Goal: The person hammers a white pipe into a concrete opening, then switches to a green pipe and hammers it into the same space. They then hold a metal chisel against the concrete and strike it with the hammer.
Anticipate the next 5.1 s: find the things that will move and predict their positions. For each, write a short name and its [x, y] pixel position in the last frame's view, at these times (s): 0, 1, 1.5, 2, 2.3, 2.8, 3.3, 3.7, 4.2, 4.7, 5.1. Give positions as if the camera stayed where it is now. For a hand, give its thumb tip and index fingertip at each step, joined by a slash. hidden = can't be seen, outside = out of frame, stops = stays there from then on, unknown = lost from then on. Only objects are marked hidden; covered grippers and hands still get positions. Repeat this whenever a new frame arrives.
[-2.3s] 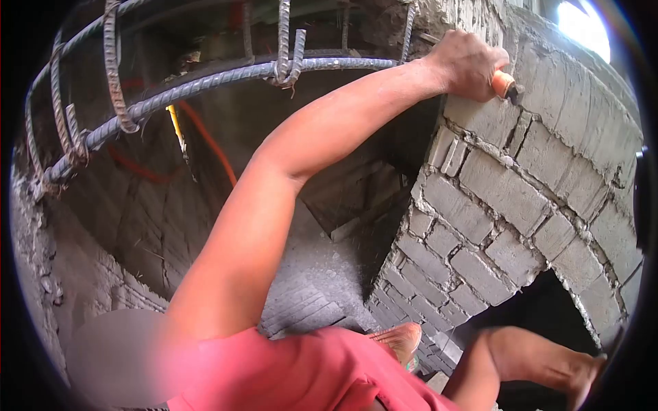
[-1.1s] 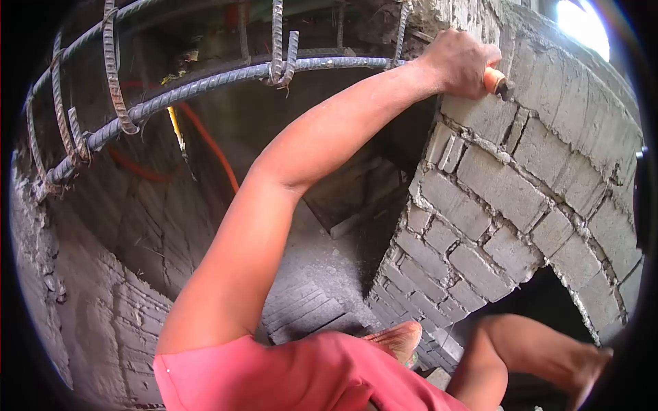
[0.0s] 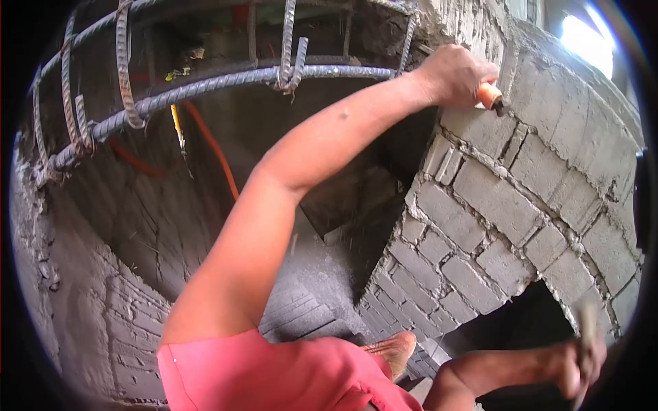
metal chisel with orange grip: [485, 92] [481, 92] [480, 93] [479, 93] [476, 93] [478, 93] [475, 93] [442, 123] [445, 143] [444, 143] [438, 111]
claw hammer with wooden handle: [586, 354] [492, 246] [515, 251] [583, 339] [466, 210] [585, 326] [600, 325] [497, 229] [477, 310] [467, 318] [459, 328]
broken concrete chunk: hidden hidden hidden hidden hidden hidden hidden [368, 43] [370, 48] [370, 48] [349, 42]
left hand: [490, 93]/[481, 78] [482, 93]/[477, 79] [480, 91]/[479, 78] [479, 89]/[478, 78] [477, 87]/[474, 77] [481, 86]/[473, 77] [474, 88]/[469, 81] [443, 108]/[444, 105] [467, 145]/[454, 135] [465, 134]/[453, 124] [448, 98]/[437, 94]

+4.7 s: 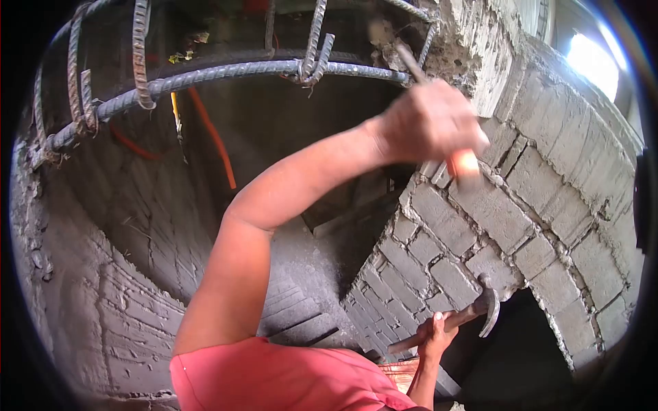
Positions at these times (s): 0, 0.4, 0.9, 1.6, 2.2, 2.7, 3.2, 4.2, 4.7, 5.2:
metal chisel with orange grip: [455, 152] [451, 121] [480, 113] [408, 230] [379, 134] [390, 111] [376, 85] [502, 126] [486, 66] [480, 67]
claw hammer with wooden handle: [458, 320] [449, 329] [447, 331] [450, 325] [414, 342] [403, 339] [403, 338] [511, 316] [583, 322] [534, 215]
broken concrete chunk: [389, 43] [370, 42] [365, 48] [365, 48] [365, 48] [364, 44] [363, 35] hidden hidden hidden
left hand: [476, 145]/[466, 136] [462, 109]/[453, 105] [487, 109]/[483, 103] [422, 218]/[415, 220] [358, 72]/[367, 76] [371, 59]/[368, 58] [344, 45]/[337, 43] [520, 133]/[509, 120] [504, 68]/[486, 60] [494, 59]/[475, 57]
right hand: [439, 311]/[441, 317] [439, 318]/[439, 328] [439, 321]/[439, 328] [437, 320]/[436, 325] [402, 348]/[408, 354] [392, 348]/[398, 351] [394, 349]/[399, 349] [503, 308]/[498, 307] unknown

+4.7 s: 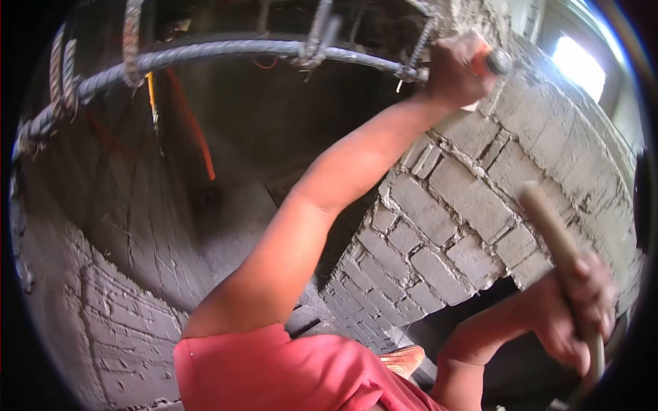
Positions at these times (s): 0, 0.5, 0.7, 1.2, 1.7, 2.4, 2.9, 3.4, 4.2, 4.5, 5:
metal chisel with orange grip: [483, 63] [476, 63] [459, 58] [464, 189] [504, 165] [521, 154] [548, 105] [547, 102] [564, 89] [563, 68] [553, 72]
claw hammer with wooden handle: [578, 303] [528, 204] [501, 170] [535, 330] [419, 308] [451, 277] [499, 281] [546, 297] [582, 243] [601, 252] [609, 227]
left hand: [500, 66]/[483, 57] [491, 57]/[473, 53] [476, 61]/[463, 53] [472, 189]/[467, 176] [520, 167]/[507, 149] [534, 148]/[526, 139] [558, 102]/[546, 90] [556, 98]/[544, 89] [571, 89]/[565, 79] [569, 67]/[564, 63] [561, 73]/[552, 65]

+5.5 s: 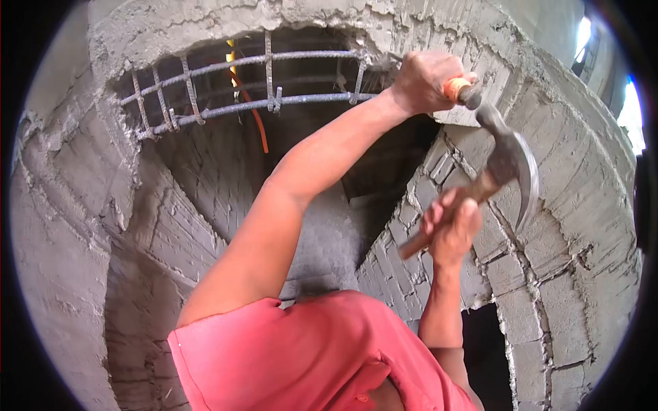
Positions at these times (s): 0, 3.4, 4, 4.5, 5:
metal chisel with orange grip: [452, 88] [442, 62] [452, 70] [455, 78] [436, 109]
claw hammer with wooden handle: [475, 193] [525, 264] [552, 281] [478, 235] [479, 300]
left hand: [474, 79]/[454, 76] [454, 58]/[438, 55] [462, 63]/[447, 60] [466, 71]/[450, 66] [454, 109]/[440, 101]
right hand: [473, 210]/[458, 204] [526, 235]/[517, 240] [567, 265]/[565, 262] [451, 229]/[462, 231] [480, 286]/[484, 283]

